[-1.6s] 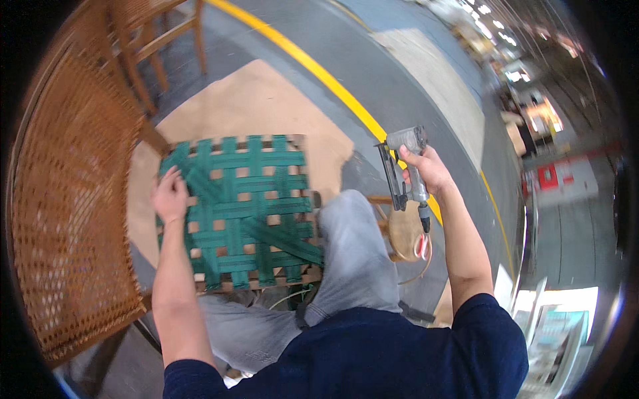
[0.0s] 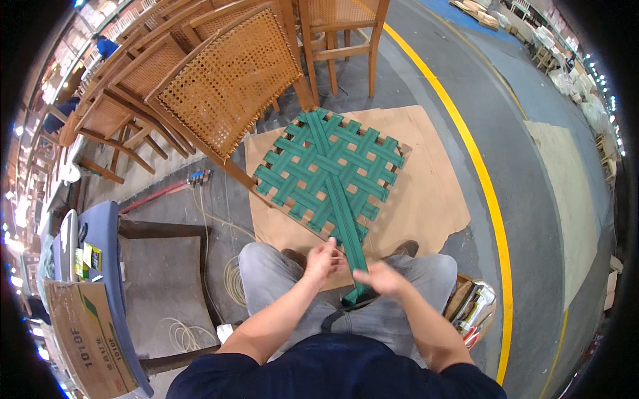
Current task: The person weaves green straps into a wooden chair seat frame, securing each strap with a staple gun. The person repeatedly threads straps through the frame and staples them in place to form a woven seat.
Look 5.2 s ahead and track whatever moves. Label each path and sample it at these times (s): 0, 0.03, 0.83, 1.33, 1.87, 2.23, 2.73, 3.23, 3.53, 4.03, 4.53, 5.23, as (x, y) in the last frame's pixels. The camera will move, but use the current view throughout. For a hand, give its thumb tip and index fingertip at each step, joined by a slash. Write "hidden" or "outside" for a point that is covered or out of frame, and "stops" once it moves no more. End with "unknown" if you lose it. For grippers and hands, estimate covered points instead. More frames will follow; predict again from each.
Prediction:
wooden chair with cane back and green woven seat: (295, 145) (295, 145) (290, 134) (303, 115) (297, 122) stops
grey pneumatic staple gun: (473, 305) (473, 305) (473, 305) (473, 305) (473, 305) (473, 305) (473, 305) (473, 305) (470, 317) (483, 309) (366, 209) (360, 215)
long green webbing strap: (353, 254) (353, 260) (348, 230) (359, 205) (354, 224) (355, 229) (352, 226) (352, 242) (351, 243) (355, 228) (359, 222) (358, 223)
left hand: (335, 234)/(341, 241) (339, 233)/(347, 242) (319, 217)/(326, 228) (312, 174)/(321, 186) (313, 178)/(322, 197) (313, 180)/(321, 199) (361, 230)/(349, 241) (359, 225)/(345, 235) (354, 224)/(342, 234) (361, 226)/(350, 237) (362, 228)/(354, 237) (365, 233)/(357, 242)
right hand: (356, 268)/(360, 275) (356, 280)/(358, 288) (339, 198)/(338, 208) (351, 187)/(348, 198) (356, 229)/(354, 242) (355, 231)/(355, 242) (351, 231)/(350, 231) (367, 232)/(366, 230) (479, 304)/(485, 300) (485, 308)/(497, 297) (366, 206)/(372, 209) (354, 210)/(359, 213)

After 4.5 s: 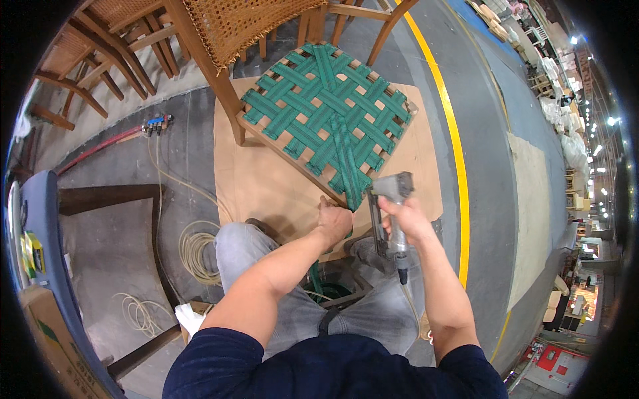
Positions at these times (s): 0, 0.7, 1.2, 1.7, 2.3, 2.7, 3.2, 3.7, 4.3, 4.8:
grey pneumatic staple gun: (391, 209) (369, 203) (390, 204) (396, 201) (377, 196) (400, 209) (490, 315) (477, 325) stops
long green webbing strap: (352, 207) (353, 209) (354, 214) (334, 200) (335, 202) (329, 200) (322, 229) (311, 245) (285, 259) (294, 251)
red and white handled scissors: (444, 330) (444, 330) (444, 330) (444, 330) (444, 330) (444, 330) (444, 330) (444, 330) (452, 343) (348, 253)
left hand: (353, 214)/(341, 220) (356, 220)/(344, 226) (356, 219)/(347, 228) (348, 156)/(350, 166) (351, 157)/(352, 165) (349, 155)/(350, 163) (332, 185)/(329, 193) (311, 203)/(311, 210) (295, 229)/(297, 234) (303, 220)/(307, 224)
right hand: (382, 200)/(382, 203) (361, 199)/(363, 202) (378, 200)/(378, 205) (372, 197)/(373, 197) (360, 200)/(363, 206) (383, 203)/(386, 206) (468, 295)/(463, 297) (450, 303)/(450, 307) (446, 335)/(458, 330) (342, 262)/(346, 235)

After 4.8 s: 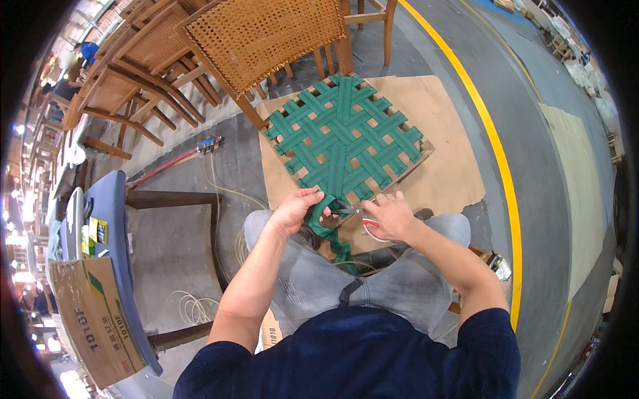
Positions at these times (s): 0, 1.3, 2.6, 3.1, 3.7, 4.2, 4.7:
wooden chair with cane back and green woven seat: (315, 105) (315, 105) (315, 105) (315, 105) (315, 105) (318, 105) (372, 106)
long green webbing strap: (318, 219) (366, 228) (343, 338) (316, 339) (335, 207) (356, 236) (300, 198)
red and white handled scissors: (365, 219) (488, 305) stops
left hand: (322, 192)/(327, 196) (334, 387)/outside unknown
right hand: (366, 232)/(367, 207) (516, 246)/(519, 234) unknown

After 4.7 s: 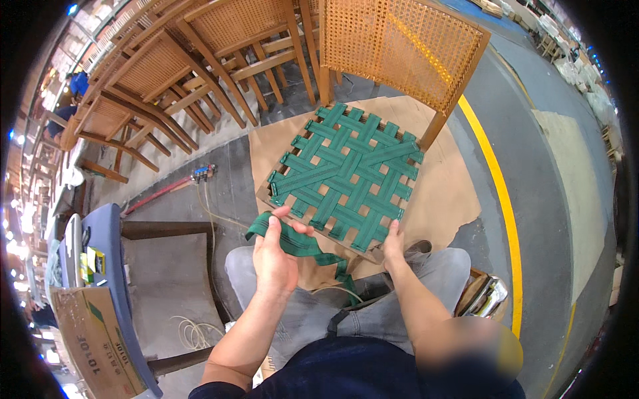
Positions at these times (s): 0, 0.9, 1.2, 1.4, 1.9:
wooden chair with cane back and green woven seat: (364, 140) (368, 148) (368, 148) (368, 148) (379, 126)
long green webbing strap: (295, 242) (256, 231) (366, 238) (337, 242) (323, 223)
left hand: (273, 218)/(287, 209) (199, 133)/(159, 121) (349, 243)/(369, 267) (310, 188)/(327, 182) (308, 206)/(324, 201)
right hand: (396, 217)/(390, 223) (340, 299)/(343, 297) (377, 267)/(367, 271) (356, 296)/(348, 298) (389, 207)/(409, 204)

